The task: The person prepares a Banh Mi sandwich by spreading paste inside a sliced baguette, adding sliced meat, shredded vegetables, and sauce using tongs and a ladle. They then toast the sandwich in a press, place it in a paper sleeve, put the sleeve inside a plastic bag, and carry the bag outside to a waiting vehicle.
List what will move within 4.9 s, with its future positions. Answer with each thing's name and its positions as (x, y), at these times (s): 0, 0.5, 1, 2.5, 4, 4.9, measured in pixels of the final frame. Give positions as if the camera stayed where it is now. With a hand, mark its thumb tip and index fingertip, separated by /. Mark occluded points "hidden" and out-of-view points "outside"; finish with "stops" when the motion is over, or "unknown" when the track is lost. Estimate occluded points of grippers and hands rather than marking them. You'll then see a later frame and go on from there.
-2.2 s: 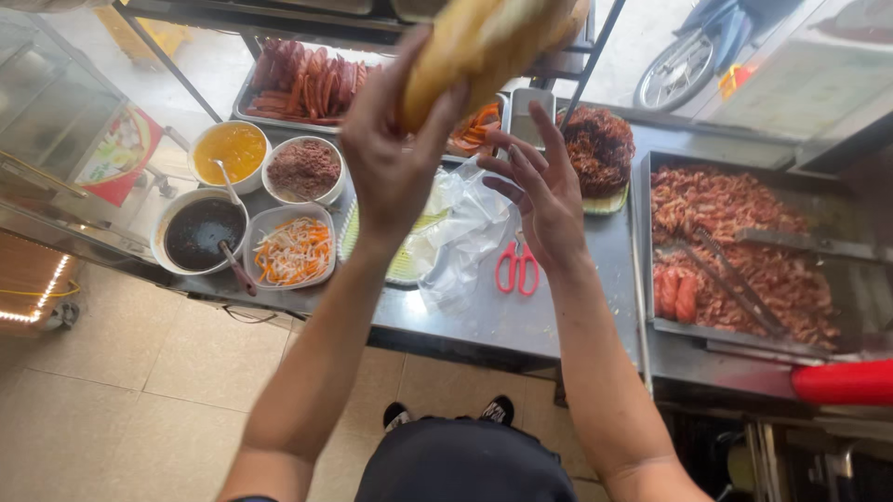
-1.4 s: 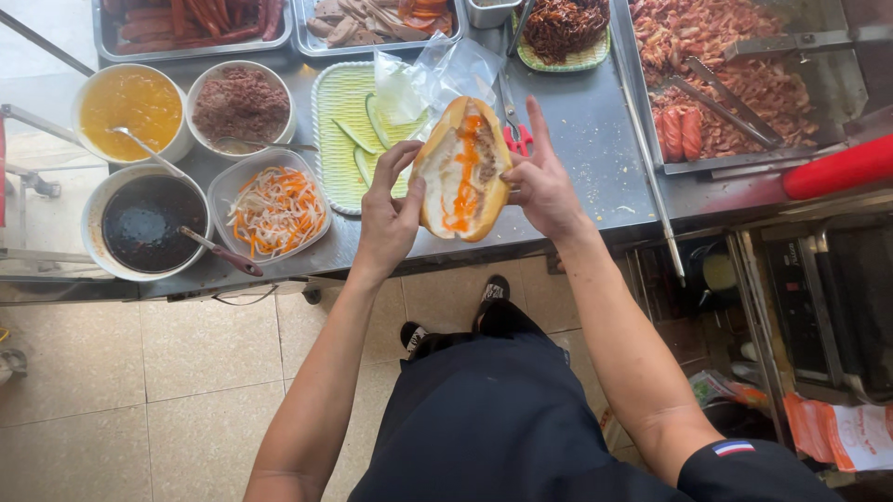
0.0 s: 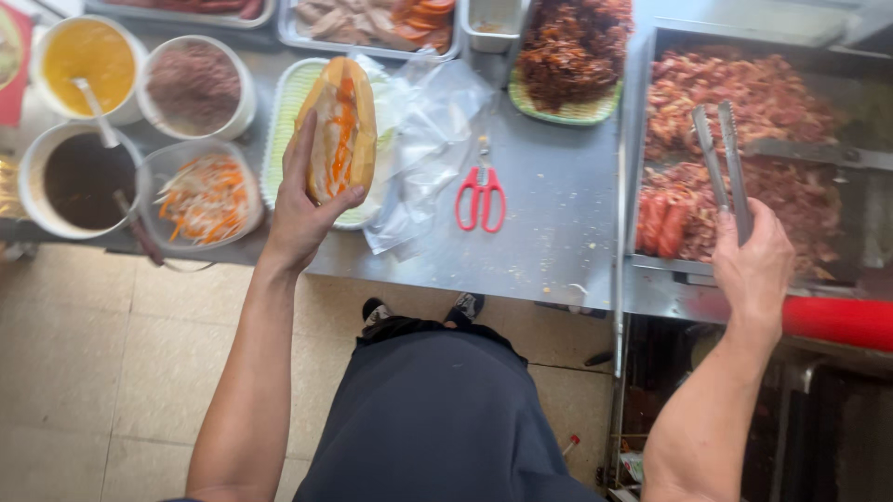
sliced baguette: (342, 132) (202, 185) (206, 173) (237, 87) (279, 73) (304, 52)
metal tongs: (723, 170) (296, 181) (182, 216) (307, 26) (385, 35) (333, 35)
cucumber slices: (310, 159) (310, 159) (233, 147) (270, 105) (307, 98) (332, 94)
pale pork slices: hidden hidden hidden (316, 20) (360, 18) (301, 37)
left hand: (368, 196)/(313, 107) (266, 235)/(166, 169) (270, 233)/(172, 159) (297, 142)/(195, 64) (313, 130)/(247, 44) (343, 112)/(268, 26)
right hand: (723, 212)/(744, 204) (357, 196)/(362, 168) (289, 231)/(305, 196) (369, 60)/(357, 29) (437, 74)/(434, 49) (396, 86)/(403, 56)

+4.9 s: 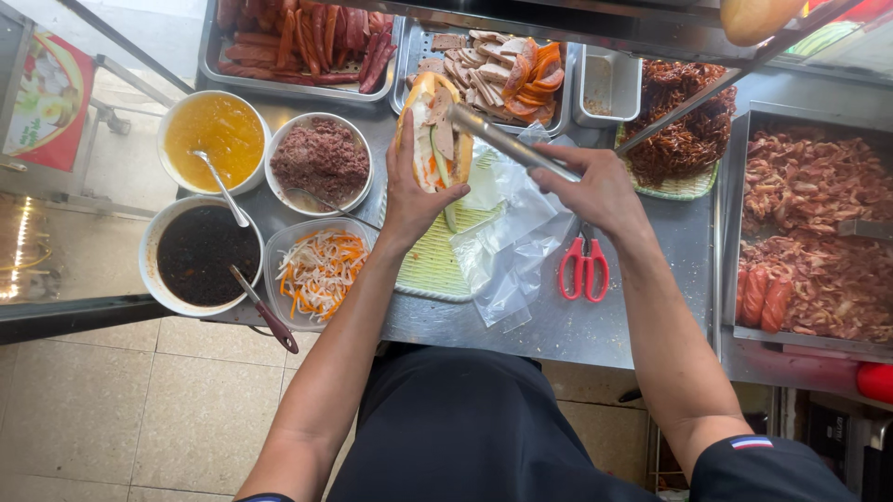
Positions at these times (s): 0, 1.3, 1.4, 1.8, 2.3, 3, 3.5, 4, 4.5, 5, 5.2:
sliced baguette: (435, 135) (295, 149) (283, 152) (273, 151) (370, 158) (725, 270) (765, 263) (808, 245) (760, 239) (745, 242) (761, 244)
metal tongs: (513, 148) (401, 69) (397, 68) (377, 105) (472, 199) (781, 252) (874, 305) (879, 324) (829, 282) (821, 268) outside
pale pork slices: (441, 125) (299, 136) (287, 140) (281, 145) (382, 155) (737, 267) (776, 261) hidden hidden hidden hidden
orange-edged meat slice: (530, 81) (305, 175) (295, 178) (288, 172) (379, 185) (697, 289) (734, 277) hidden hidden hidden hidden
red sausage strip: hidden (370, 61) (370, 61) (314, 87) (360, 172) (700, 278) hidden hidden hidden hidden hidden
portion of chopped grilled meat: hidden hidden hidden hidden hidden (775, 218) (845, 254) (851, 254) (758, 236) (745, 237) (759, 241)
left hand: (467, 193)/(402, 110) (354, 201)/(243, 135) (343, 205)/(233, 136) (334, 208)/(227, 131) (412, 237)/(319, 138) (723, 330)/(704, 234) (759, 313)/(756, 229) (795, 311)/(789, 216) (756, 301)/(739, 208) (747, 302)/(720, 213) (757, 304)/(740, 216)
right hand: (537, 178)/(538, 144) (412, 95)/(421, 76) (411, 96)/(417, 80) (403, 145)/(412, 110) (482, 252)/(505, 208) (776, 279)/(802, 262) (879, 337)/(891, 312) (889, 366)/outside (835, 313)/(851, 288) (830, 290)/(836, 269) outside

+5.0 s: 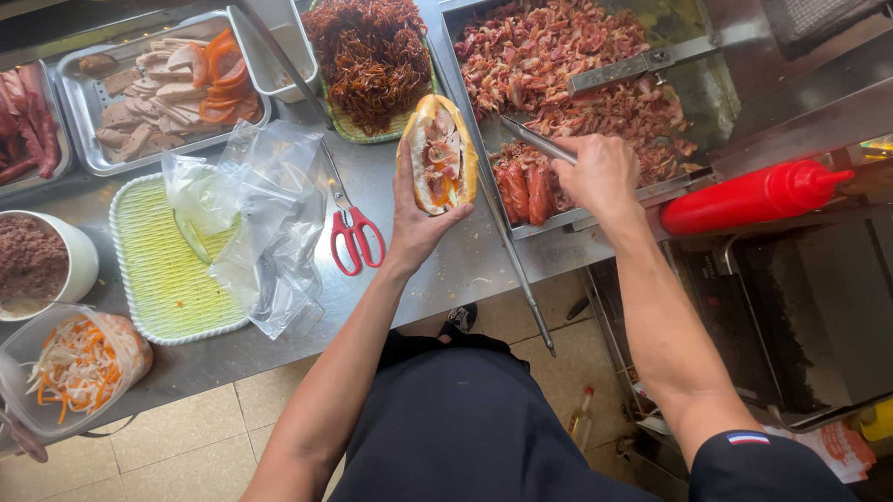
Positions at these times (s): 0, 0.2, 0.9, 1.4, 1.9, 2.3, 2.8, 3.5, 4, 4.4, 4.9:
sliced baguette: (438, 156) (454, 151) (452, 160) (381, 189) (9, 252) outside outside outside outside outside outside
metal tongs: (541, 142) (567, 155) (562, 143) (457, 166) outside outside outside outside outside outside outside
portion of chopped grilled meat: (441, 151) (455, 149) (452, 159) (385, 198) (44, 240) outside outside outside outside hidden hidden
left hand: (472, 211)/(401, 140) (488, 208)/(416, 135) (490, 213)/(411, 147) (433, 256)/(331, 187) (109, 301)/outside outside outside outside outside (24, 271)/outside (5, 293)/outside
right hand: (555, 161)/(558, 137) (586, 181)/(592, 149) (581, 156)/(574, 138) (497, 197)/(493, 145) (55, 135)/(26, 63) outside outside outside outside (20, 272)/(32, 206) outside

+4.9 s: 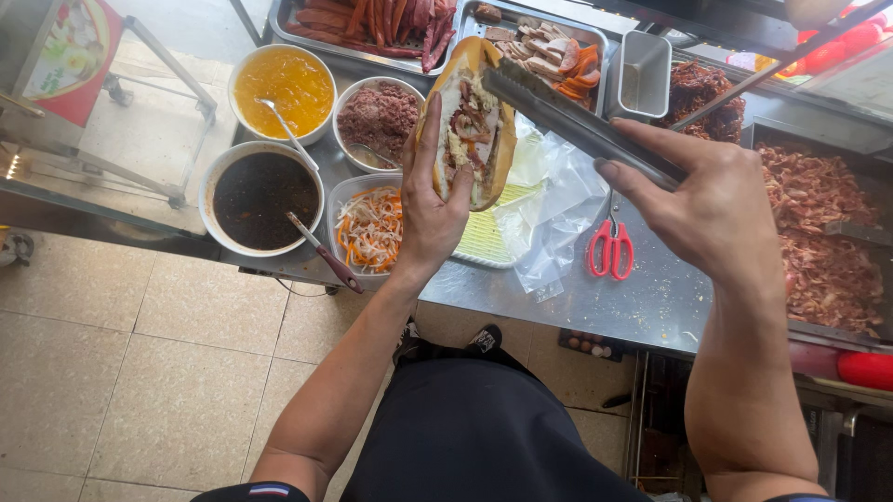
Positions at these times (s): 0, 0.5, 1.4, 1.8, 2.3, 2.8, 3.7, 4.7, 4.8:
sliced baguette: (470, 125) (467, 151) (325, 316) (305, 307) (322, 259) (348, 238) (358, 256) (250, 316) (242, 318)
metal tongs: (583, 125) (565, 166) (467, 262) (427, 255) (478, 261) (434, 320) (440, 276) (468, 267) (480, 268)
clump of pale meat floss: (472, 132) (471, 151) (318, 299) (307, 288) (332, 256) hidden hidden hidden hidden
clump of shredded radish and carrot: hidden hidden (411, 268) (374, 259) (365, 236) (324, 277) (367, 266) (254, 313) (245, 316)
left hand: (469, 167)/(435, 95) (467, 200)/(432, 131) (392, 343)/(275, 335) (368, 342)/(256, 314) (386, 296)/(275, 256) (422, 268)/(292, 237) (433, 308)/(296, 262) (322, 356)/(188, 308) (314, 359)/(177, 325)
right hand: (598, 163)/(621, 115) (583, 219)/(596, 172) (490, 274)/(474, 257) (448, 273)/(437, 252) (518, 310)/(525, 268) (463, 360)/(468, 310) (468, 318)/(469, 274) (465, 285)/(482, 255) (394, 325)/(401, 278)

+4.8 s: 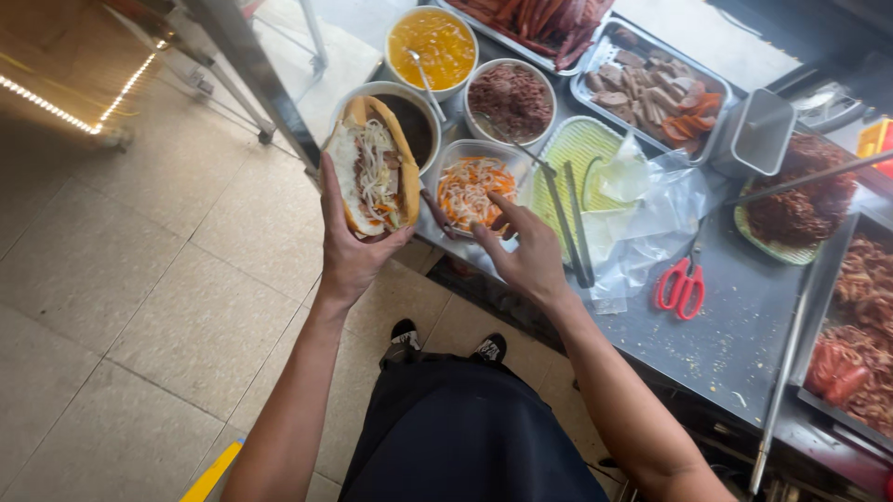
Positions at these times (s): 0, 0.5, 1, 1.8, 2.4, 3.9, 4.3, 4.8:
sliced baguette: (371, 167) (347, 186) (355, 177) (396, 118) (369, 125) (389, 118) (392, 124) (372, 173)
sauce ladle with dark red handle: (434, 209) (417, 143) (440, 102) (470, 105) (458, 97) (508, 98) (501, 106) (450, 169)
clump of shredded radish and carrot: (375, 165) (348, 185) (355, 175) (394, 128) (370, 129) (393, 121) (393, 133) (373, 186)
left hand: (410, 230)/(323, 151) (390, 246)/(301, 173) (395, 234)/(314, 162) (442, 154)/(337, 79) (429, 191)/(312, 101) (439, 190)/(342, 96) (438, 197)/(347, 105) (399, 235)/(324, 163)
right hand: (479, 232)/(495, 195) (456, 148)/(462, 134) (510, 110)/(510, 104) (603, 135)/(590, 127) (619, 159)/(606, 142) (607, 158)/(603, 144) (597, 165)/(594, 147) (468, 204)/(479, 188)

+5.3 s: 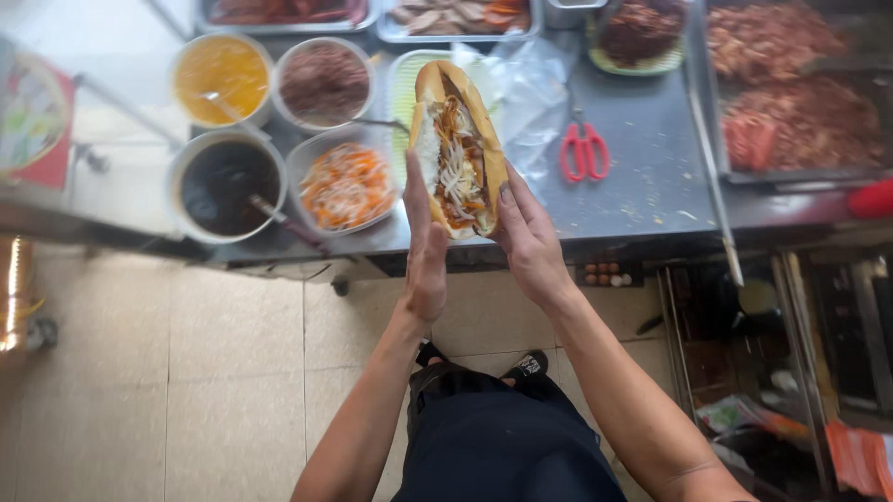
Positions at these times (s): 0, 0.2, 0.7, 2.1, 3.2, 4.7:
sliced baguette: (458, 151) (658, 188) outside outside hidden hidden
clump of shredded radish and carrot: (458, 167) (658, 206) hidden hidden hidden hidden
left hand: (440, 226)/(408, 154) (603, 205)/(573, 163) outside outside outside (731, 209)/(705, 198)
right hand: (506, 193)/(495, 156) (715, 243)/(682, 205) outside outside (886, 346)/(884, 340) (587, 137)/(590, 131)

